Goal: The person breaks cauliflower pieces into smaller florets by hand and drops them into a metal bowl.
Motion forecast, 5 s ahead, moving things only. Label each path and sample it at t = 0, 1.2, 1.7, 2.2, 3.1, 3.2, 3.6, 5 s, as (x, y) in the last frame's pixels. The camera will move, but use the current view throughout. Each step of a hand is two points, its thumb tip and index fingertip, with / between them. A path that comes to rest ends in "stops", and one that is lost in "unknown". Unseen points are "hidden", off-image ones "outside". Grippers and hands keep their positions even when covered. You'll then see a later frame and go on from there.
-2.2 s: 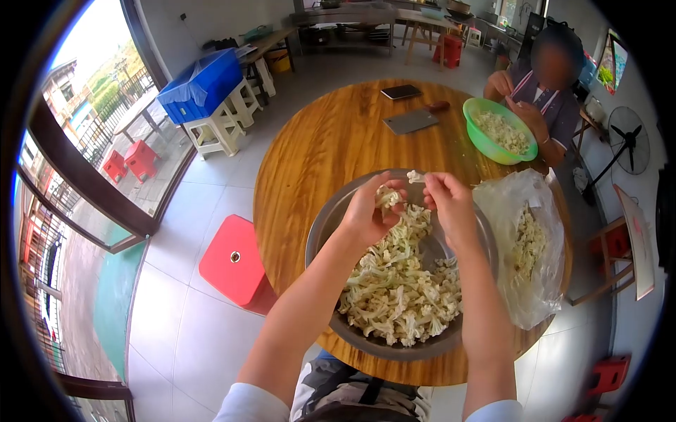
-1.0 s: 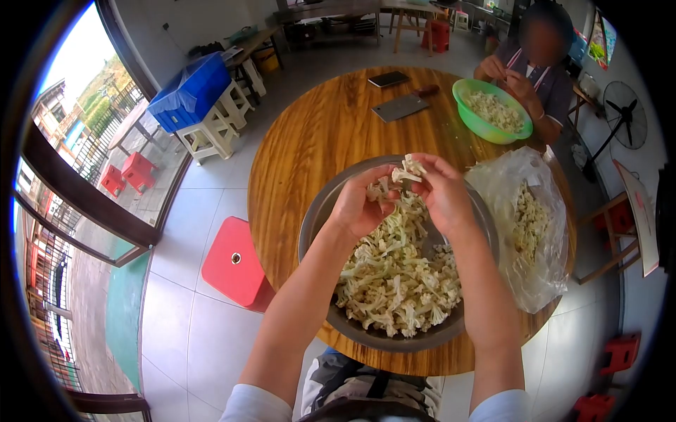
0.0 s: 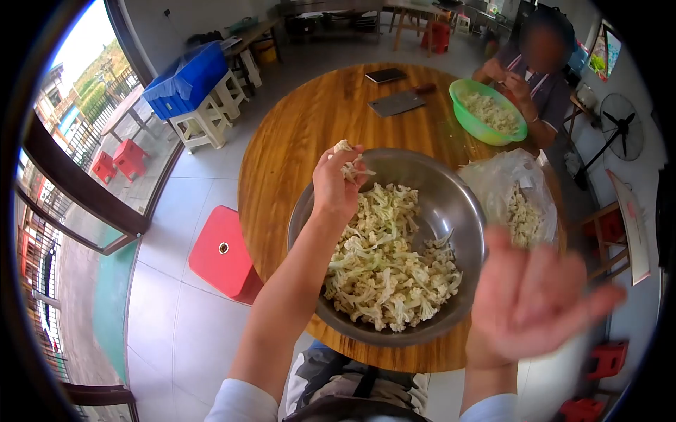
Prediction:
small cauliflower piece: (350, 165) (385, 162) (392, 164) (398, 166) (393, 161) (368, 169) (351, 170) (385, 181)
left hand: (352, 152)/(346, 148) (393, 161)/(392, 172) (393, 161)/(396, 176) (394, 167)/(399, 171) (395, 166)/(390, 170) (386, 161)/(383, 166) (347, 146)/(347, 143) (280, 311)/(280, 310)
right hand: (603, 292)/(536, 318) (424, 146)/(422, 141) (411, 158)/(399, 149) (415, 157)/(409, 145) (411, 159)/(406, 149) (415, 159)/(410, 148) (410, 167)/(411, 156) (374, 186)/(372, 190)

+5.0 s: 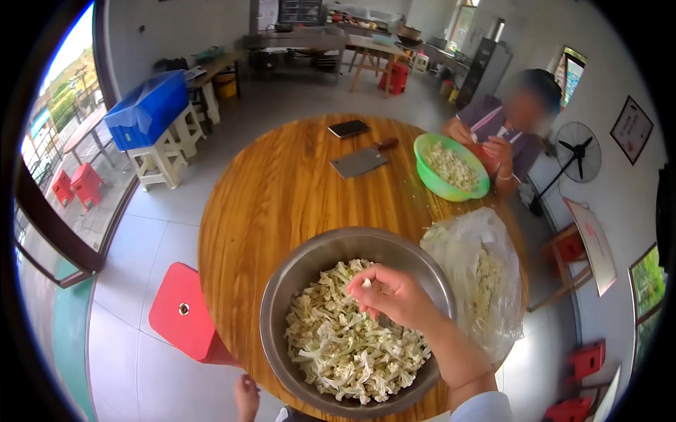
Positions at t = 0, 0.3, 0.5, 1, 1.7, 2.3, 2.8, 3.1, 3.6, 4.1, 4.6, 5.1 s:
small cauliflower piece: (367, 285) (361, 277) (358, 282) (356, 283) (357, 277) (361, 271) (372, 266) (374, 266) (371, 263) (379, 276) (370, 257) (369, 279)
left hand: (252, 379)/(251, 377) (297, 366)/(296, 367) (297, 363)/(297, 364) (293, 366)/(293, 367) (280, 377)/(281, 378) (256, 392)/(265, 397) (257, 384)/(260, 387) (259, 396)/(256, 396) (215, 373)/(214, 369) (406, 295)/(399, 274) (345, 236)/(378, 253) (367, 244)/(382, 258)
right hand: (357, 292)/(352, 292) (352, 281)/(349, 282) (349, 281)/(347, 282) (351, 282)/(349, 284) (354, 273)/(352, 274) (355, 266)/(353, 266) (369, 262)/(366, 259) (370, 265)/(367, 262) (364, 270)/(365, 257) (377, 261)/(381, 243) (367, 276)/(365, 253) (384, 263)/(387, 243)

